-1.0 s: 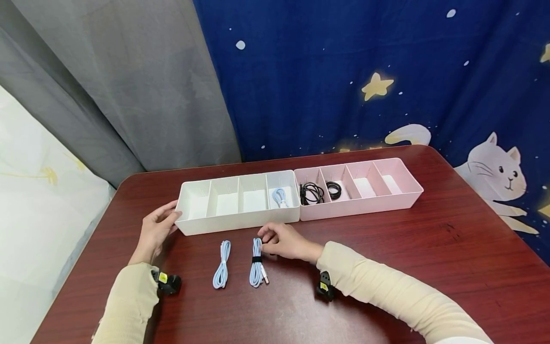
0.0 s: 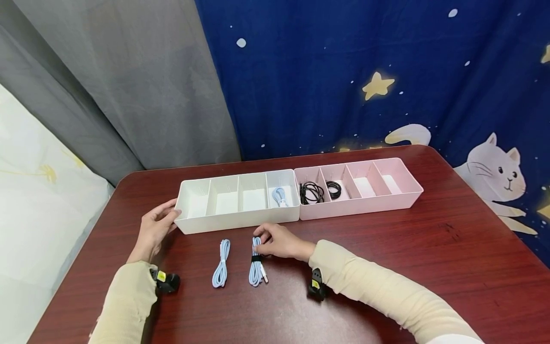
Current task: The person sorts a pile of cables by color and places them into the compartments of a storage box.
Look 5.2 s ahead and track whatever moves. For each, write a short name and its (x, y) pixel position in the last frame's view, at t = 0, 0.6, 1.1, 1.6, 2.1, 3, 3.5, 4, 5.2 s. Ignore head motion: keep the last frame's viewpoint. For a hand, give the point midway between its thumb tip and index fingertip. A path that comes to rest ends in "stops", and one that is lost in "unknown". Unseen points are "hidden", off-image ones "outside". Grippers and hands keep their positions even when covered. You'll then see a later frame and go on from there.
light blue coiled cable with black strap: (256, 261) (256, 261) (257, 262) (259, 263) (259, 262) (263, 262) (266, 259) (271, 257) (264, 245)
right hand: (249, 245) (247, 246) (248, 247) (249, 248) (250, 247) (252, 247) (255, 244) (259, 242) (251, 228)

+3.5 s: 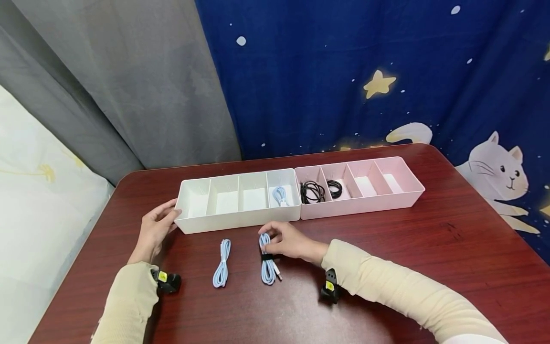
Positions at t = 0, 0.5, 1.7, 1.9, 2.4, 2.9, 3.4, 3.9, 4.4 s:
light blue coiled cable with black strap: (267, 259) (272, 257) (264, 245) (262, 238) (259, 217) (257, 209) (255, 199) (255, 193) (254, 190)
right hand: (256, 244) (260, 242) (252, 228) (250, 221) (248, 200) (246, 192) (244, 184) (245, 177) (242, 174)

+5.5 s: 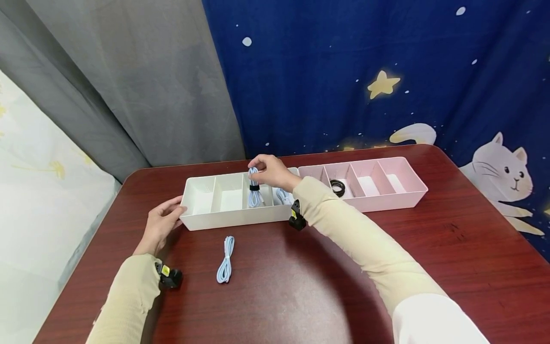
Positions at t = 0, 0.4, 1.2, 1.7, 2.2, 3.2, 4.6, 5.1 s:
light blue coiled cable with black strap: (254, 188) (256, 192) (254, 195) stops
right hand: (244, 173) (246, 179) (245, 184) (245, 185) (244, 187) (245, 187) (245, 190) (243, 196)

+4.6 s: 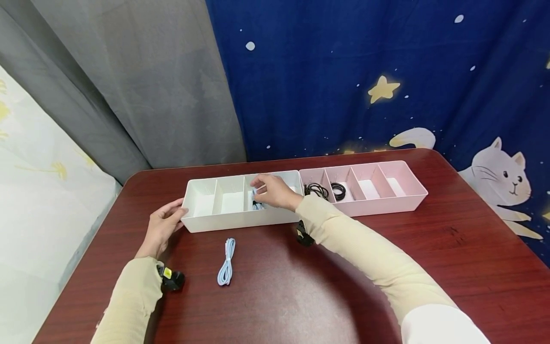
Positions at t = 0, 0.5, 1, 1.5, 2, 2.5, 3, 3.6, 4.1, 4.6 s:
right hand: (247, 192) (245, 198) (244, 203) (242, 209) (237, 215) (230, 229) (227, 241) (227, 245) stops

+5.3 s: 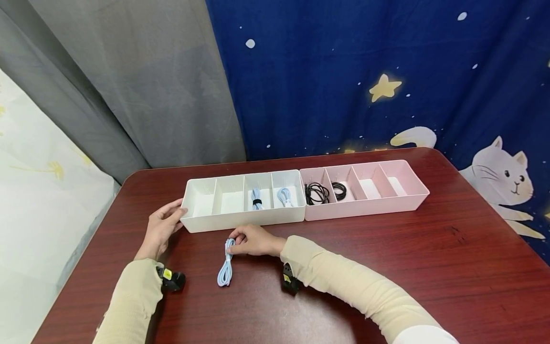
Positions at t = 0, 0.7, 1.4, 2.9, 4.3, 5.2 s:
light blue coiled cable: (227, 262) (228, 263) (228, 264) (230, 264) (229, 258) (229, 249)
right hand: (223, 247) (224, 249) (227, 248) (228, 248) (228, 243) (226, 231)

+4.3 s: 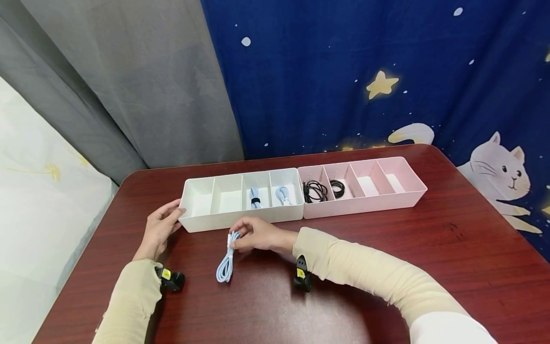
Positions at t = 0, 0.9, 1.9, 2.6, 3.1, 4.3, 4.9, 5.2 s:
light blue coiled cable: (228, 257) (227, 249) (231, 226) (230, 208) (230, 197) (227, 188) (225, 194) (225, 196)
right hand: (226, 242) (224, 231) (224, 209) (222, 190) (222, 179) (218, 172) (215, 179) (216, 182)

